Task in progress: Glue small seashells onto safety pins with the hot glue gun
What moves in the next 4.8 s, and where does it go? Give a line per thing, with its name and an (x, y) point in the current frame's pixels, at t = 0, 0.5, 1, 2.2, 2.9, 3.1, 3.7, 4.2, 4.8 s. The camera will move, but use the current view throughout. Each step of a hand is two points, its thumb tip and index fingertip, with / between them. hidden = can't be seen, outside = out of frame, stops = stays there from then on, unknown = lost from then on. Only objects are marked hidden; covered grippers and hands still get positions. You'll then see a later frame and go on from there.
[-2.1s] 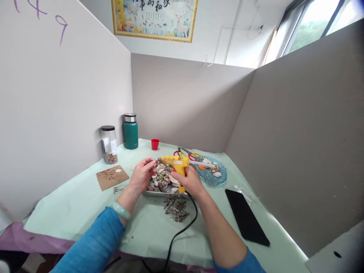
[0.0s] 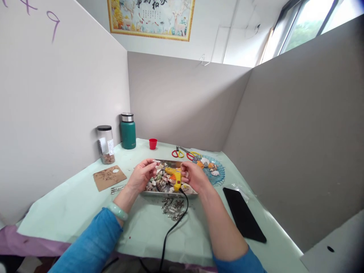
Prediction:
small white seashell: hidden hidden (171, 169) (163, 167) stops
left hand: (157, 164)/(155, 163) (157, 164)/(155, 163) (157, 164)/(156, 163) (160, 167)/(160, 166) stops
right hand: (183, 165)/(183, 170) (173, 167)/(173, 165) (169, 171)/(167, 167) (164, 168)/(167, 165) stops

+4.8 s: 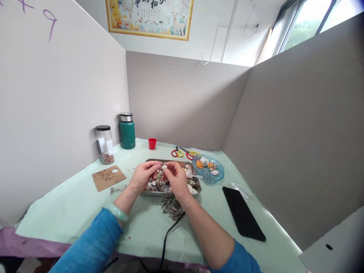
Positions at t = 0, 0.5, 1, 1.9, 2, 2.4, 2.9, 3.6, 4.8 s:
yellow hot glue gun: (175, 187) (175, 187) (175, 187) (175, 187) (175, 187) (175, 187) (173, 170) (178, 159) (173, 165)
small white seashell: (164, 168) (165, 168) (166, 168) (165, 168) (166, 168) (163, 165) (160, 163) (157, 161) (154, 160)
metal safety pin: (162, 165) (162, 164) (162, 165) (162, 165) (162, 165) (160, 163) (158, 161) (155, 160) hidden
left hand: (160, 166)/(161, 165) (160, 166)/(162, 165) (160, 167)/(162, 166) (160, 166)/(162, 165) (160, 166)/(162, 164) (160, 164)/(159, 165) (156, 163)/(156, 162) (153, 161)/(153, 160) (152, 161)/(152, 159)
right hand: (164, 168)/(165, 166) (164, 168)/(165, 166) (165, 169)/(166, 167) (165, 167)/(166, 166) (166, 167)/(166, 166) (178, 161)/(178, 159) (174, 175)/(180, 170) (172, 167)/(169, 171) (169, 174)/(169, 174)

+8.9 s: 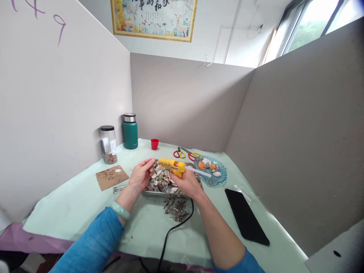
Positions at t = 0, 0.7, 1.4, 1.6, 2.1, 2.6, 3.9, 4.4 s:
yellow hot glue gun: (175, 166) (175, 167) (174, 167) (175, 167) (174, 167) (175, 167) (179, 163) (174, 179)
right hand: (172, 173)/(170, 172) (171, 174)/(170, 172) (171, 174)/(170, 172) (172, 174)/(170, 172) (172, 174)/(170, 173) (171, 174)/(170, 171) (176, 169)/(176, 167) (172, 187)/(177, 177)

